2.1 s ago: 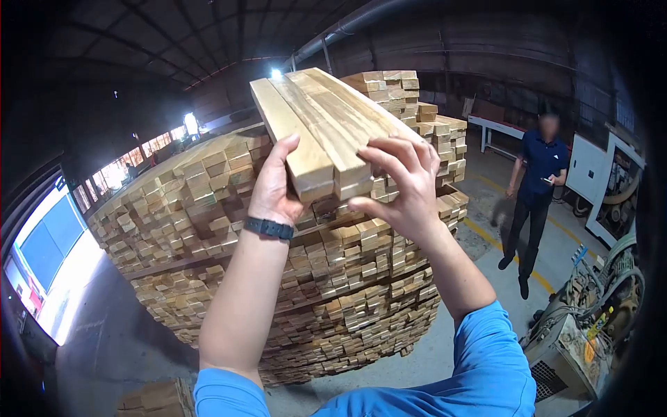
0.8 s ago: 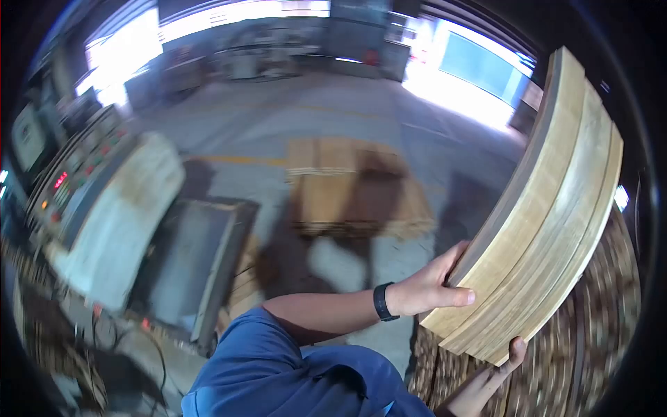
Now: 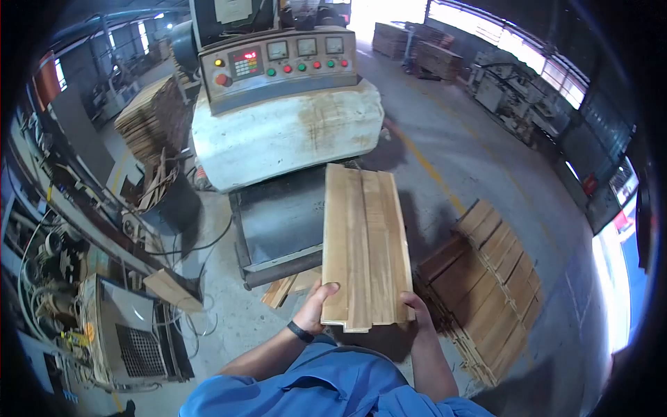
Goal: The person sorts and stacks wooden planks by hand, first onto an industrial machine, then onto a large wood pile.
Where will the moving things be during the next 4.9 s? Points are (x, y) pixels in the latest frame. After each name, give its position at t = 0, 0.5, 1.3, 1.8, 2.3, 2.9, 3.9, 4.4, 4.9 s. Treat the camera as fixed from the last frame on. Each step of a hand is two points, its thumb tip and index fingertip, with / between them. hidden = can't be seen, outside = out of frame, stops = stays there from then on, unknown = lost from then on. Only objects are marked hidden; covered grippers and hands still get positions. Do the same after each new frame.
light wooden plank: (398, 242) (336, 218) (333, 178) (314, 168) (297, 157) (297, 157) (297, 157) (297, 157) hidden
light wooden plank: (378, 244) (321, 239) (320, 230) (320, 230) (318, 227) (314, 212) (281, 170) stops
streaked wooden plank: (357, 246) (307, 243) (298, 236) (296, 234) (296, 233) (295, 233) (298, 235) (301, 220) (302, 222)
golden wooden plank: (336, 242) (291, 244) (283, 233) (282, 231) (281, 231) (280, 231) (277, 230) (260, 228) (261, 227)
left hand: (334, 287)/(341, 276) (301, 276)/(305, 275) (290, 269)/(295, 272) (291, 269)/(293, 272) (290, 269)/(293, 271) (291, 269)/(292, 272) (293, 268)/(291, 275) (266, 270)/(274, 262) (248, 262)/(278, 257)
right hand: (405, 296)/(389, 290) (346, 265)/(343, 262) (358, 254)/(360, 232) (336, 216)/(339, 203) (332, 266)/(334, 269) (347, 266)/(346, 272) (311, 272)/(324, 272) (322, 271)/(330, 248) (315, 272)/(327, 252)

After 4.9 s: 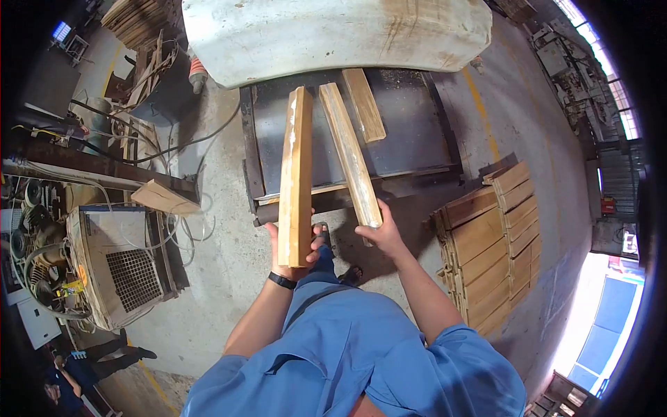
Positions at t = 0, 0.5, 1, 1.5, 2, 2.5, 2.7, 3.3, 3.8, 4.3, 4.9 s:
streaked wooden plank: (351, 154) (361, 153) (361, 155) (357, 153) (359, 159) (350, 135) (351, 120) (343, 94) (342, 87) (342, 87) hidden
golden wooden plank: (296, 175) (314, 168) (309, 166) (304, 157) (303, 163) (332, 136) (333, 121) (329, 92) (329, 85) (329, 85) hidden
left hand: (267, 218)/(314, 212) (315, 223)/(305, 212) (312, 230)/(295, 219) (311, 234)/(287, 206) (314, 245)/(291, 212) (343, 203)/(326, 168) (344, 175)/(326, 142) (332, 114)/(318, 92) (365, 170)/(371, 164) (416, 308)/(428, 302) (391, 400)/(395, 398)
right hand: (357, 230)/(374, 199) (370, 222)/(387, 196) (375, 221)/(392, 194) (370, 228)/(387, 198) (380, 247)/(381, 218) (359, 213)/(360, 178) (356, 183)/(359, 148) (343, 120)/(346, 92) (339, 113)/(332, 96) (404, 251)/(404, 238) (433, 403)/(449, 402)

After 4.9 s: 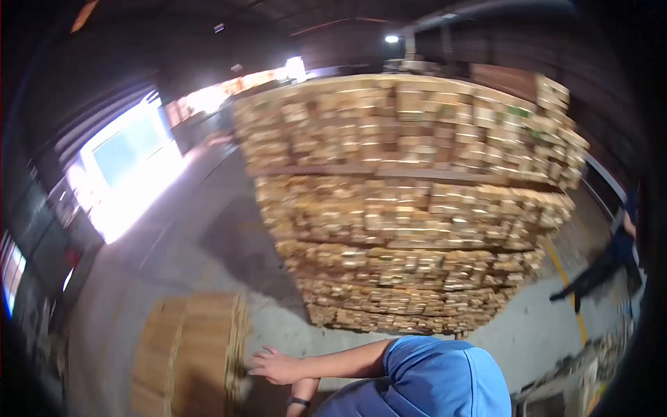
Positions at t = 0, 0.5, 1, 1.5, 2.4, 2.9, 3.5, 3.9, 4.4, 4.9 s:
thick wooden plank: hidden (560, 91) (560, 91) (560, 91) (560, 91) (550, 84) (561, 84) (575, 92) (568, 91) (570, 101)
brown wooden plank: hidden hidden hidden hidden hidden hidden hidden (578, 104) (575, 115) (577, 126)
bundle of wooden planks: (516, 83) (516, 83) (516, 83) (516, 83) (516, 83) (510, 80) (531, 85) (541, 88) (525, 82) (519, 87)
left hand: (319, 373)/(315, 366) (312, 340)/(311, 330) (485, 178)/(494, 149) (538, 110)/(551, 75) (540, 104)/(553, 76) (528, 101)/(540, 71) (546, 108)/(557, 76) (556, 88)/(538, 76) (542, 66)/(546, 87) (552, 75)/(553, 91)
right hand: (272, 377)/(254, 371) (455, 234)/(460, 207) (567, 135)/(577, 109) (565, 110)/(559, 81) (567, 114)/(562, 82) (539, 104)/(549, 71) (558, 107)/(562, 79) (587, 93)/(578, 98) (581, 89)/(566, 100) (586, 99)/(568, 99)

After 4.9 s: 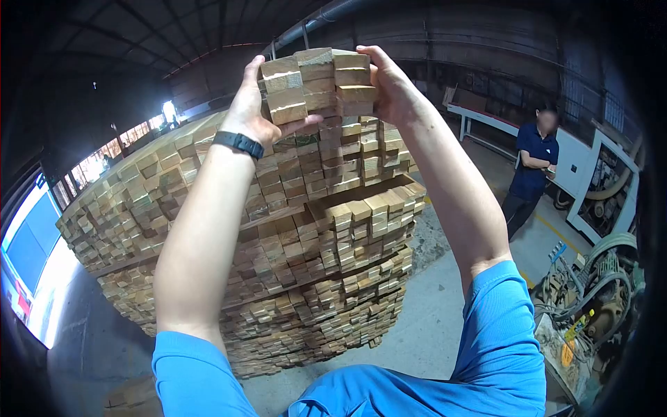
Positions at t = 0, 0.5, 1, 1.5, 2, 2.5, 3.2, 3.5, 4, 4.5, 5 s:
thick wooden plank: (352, 67) (352, 79) (369, 117) (360, 134) (104, 346) hidden hidden hidden hidden hidden hidden
brown wooden plank: (356, 99) (369, 164) hidden hidden hidden hidden hidden hidden hidden hidden hidden
bundle of wooden planks: (299, 83) (307, 101) (318, 129) (309, 155) (126, 307) hidden hidden hidden hidden hidden hidden
left hand: (261, 53)/(294, 71) (263, 118)/(301, 118) (297, 208)/(309, 180) (306, 303)/(257, 218) outside unknown
right hand: (360, 48)/(342, 66) (385, 119)/(366, 106) (405, 202)/(379, 159) (404, 255)/(363, 221) (281, 377)/(224, 348) outside unknown

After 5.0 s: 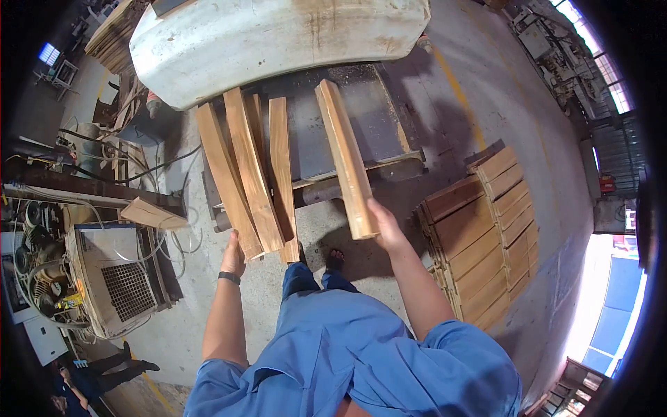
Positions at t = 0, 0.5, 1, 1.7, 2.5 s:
thick wooden plank: (347, 156) (341, 139) (346, 138) (311, 102) (306, 87)
brown wooden plank: (283, 177) (283, 175) (283, 175) (283, 174) (301, 162)
right hand: (370, 200)/(358, 195) (355, 191)/(361, 185) (362, 206)/(369, 189) (318, 128)/(322, 115) (327, 222)/(334, 204)

